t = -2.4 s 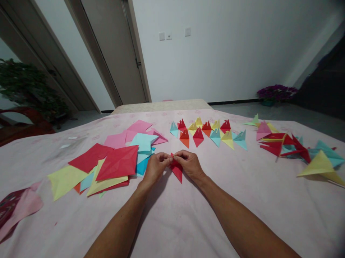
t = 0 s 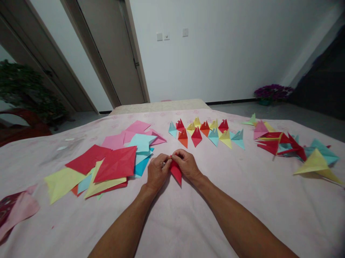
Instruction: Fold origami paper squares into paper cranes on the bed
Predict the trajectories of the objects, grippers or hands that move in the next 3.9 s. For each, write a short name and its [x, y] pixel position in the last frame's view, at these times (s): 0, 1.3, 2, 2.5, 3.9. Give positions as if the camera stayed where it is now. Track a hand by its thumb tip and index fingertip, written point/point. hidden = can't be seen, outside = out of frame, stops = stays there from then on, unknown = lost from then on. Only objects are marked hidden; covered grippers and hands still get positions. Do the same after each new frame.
red paper crane: [176, 172] [170, 166] [169, 165] hidden [182, 173]
left hand: [170, 160]/[171, 162] [172, 166]/[167, 152] [169, 172]/[163, 157] [167, 181]/[162, 165] [179, 170]/[177, 163]
right hand: [173, 156]/[173, 159] [174, 165]/[173, 157] [175, 163]/[174, 161] unknown

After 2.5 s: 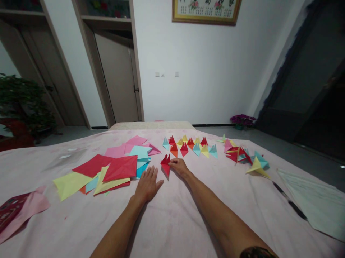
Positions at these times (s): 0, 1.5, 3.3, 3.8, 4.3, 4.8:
red paper crane: hidden [173, 173] hidden [212, 142] stops
left hand: [162, 180]/[158, 169] [172, 168]/[170, 165] unknown

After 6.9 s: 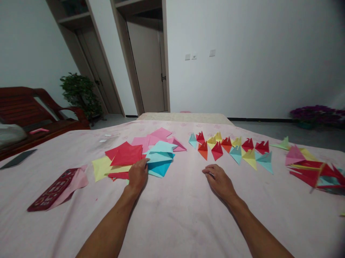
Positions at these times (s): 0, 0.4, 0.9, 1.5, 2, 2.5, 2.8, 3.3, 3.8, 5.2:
bright blue paper square: [160, 168] [160, 168] [163, 164] [188, 178] [185, 179] [201, 155] [202, 150] [172, 166] [165, 156] [151, 157]
light blue paper square: hidden hidden hidden [173, 175] [172, 179] [181, 174] [183, 178] [190, 183] [185, 184] [192, 194]
left hand: [146, 165]/[149, 160] [162, 176]/[167, 166] [158, 171]/[160, 171] [178, 195]/[187, 194] [170, 192]/[181, 182] [168, 188]/[177, 188] [177, 191]/[182, 193] [178, 194]/[181, 197] [168, 176]/[176, 165] [141, 157]/[139, 149]
right hand: [208, 174]/[203, 173] [208, 174]/[203, 173] [209, 174]/[203, 173] [209, 182]/[198, 167] [208, 183]/[196, 180] [216, 167]/[214, 164] [217, 166]/[214, 162] [197, 173]/[196, 159] [196, 181]/[194, 164] [195, 183]/[193, 166]

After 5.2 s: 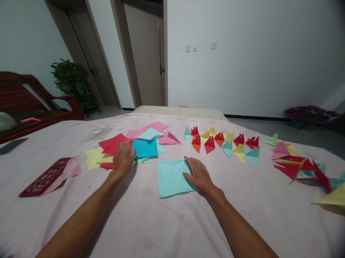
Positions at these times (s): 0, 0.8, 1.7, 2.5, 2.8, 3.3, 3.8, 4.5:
bright blue paper square: [144, 148] [141, 147] [161, 159] [135, 142] [134, 144] [145, 142] stops
light blue paper square: [175, 178] [175, 178] [175, 178] [175, 178] [175, 178] [175, 178] [181, 173] [140, 133]
light blue creased paper square: [161, 150] [159, 146] [171, 173] [166, 167] [166, 167] [180, 152] [191, 146] [192, 147]
left hand: [135, 148]/[133, 140] [155, 150]/[157, 150] [163, 168]/[168, 165] [125, 148]/[130, 145] [125, 150]/[128, 146] [145, 155]/[148, 151] [172, 189]/[178, 182] [142, 146]/[144, 146]
right hand: [186, 173]/[185, 157] [186, 172]/[183, 163] [184, 172]/[179, 165] [178, 189]/[175, 176] [179, 183]/[175, 179] [197, 159]/[196, 165] [205, 156]/[205, 162] [209, 156]/[207, 162]

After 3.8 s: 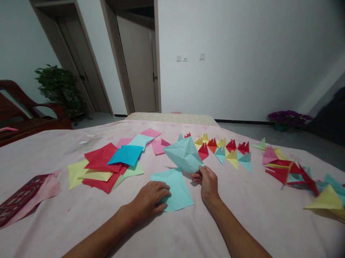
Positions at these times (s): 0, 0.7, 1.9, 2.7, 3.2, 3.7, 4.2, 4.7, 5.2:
light blue paper square: [174, 189] [128, 146] [123, 158] stops
light blue creased paper square: [184, 155] [185, 155] [182, 180] [182, 172] [182, 172] [182, 171] [179, 174] [182, 177] [178, 175]
left hand: [165, 204]/[171, 196] [132, 157]/[134, 157] [173, 185]/[181, 181] [169, 175]/[165, 179] [169, 175]/[174, 167] [188, 199]/[191, 179] [194, 189]/[193, 173] [188, 186]/[189, 173] [180, 187]/[179, 172]
right hand: [199, 165]/[199, 171] [202, 165]/[201, 172] [193, 186]/[185, 181] [195, 178]/[197, 183] [197, 177]/[195, 170] [197, 177]/[195, 170] [199, 174]/[197, 169] [186, 166]/[184, 157] [178, 179]/[178, 168]

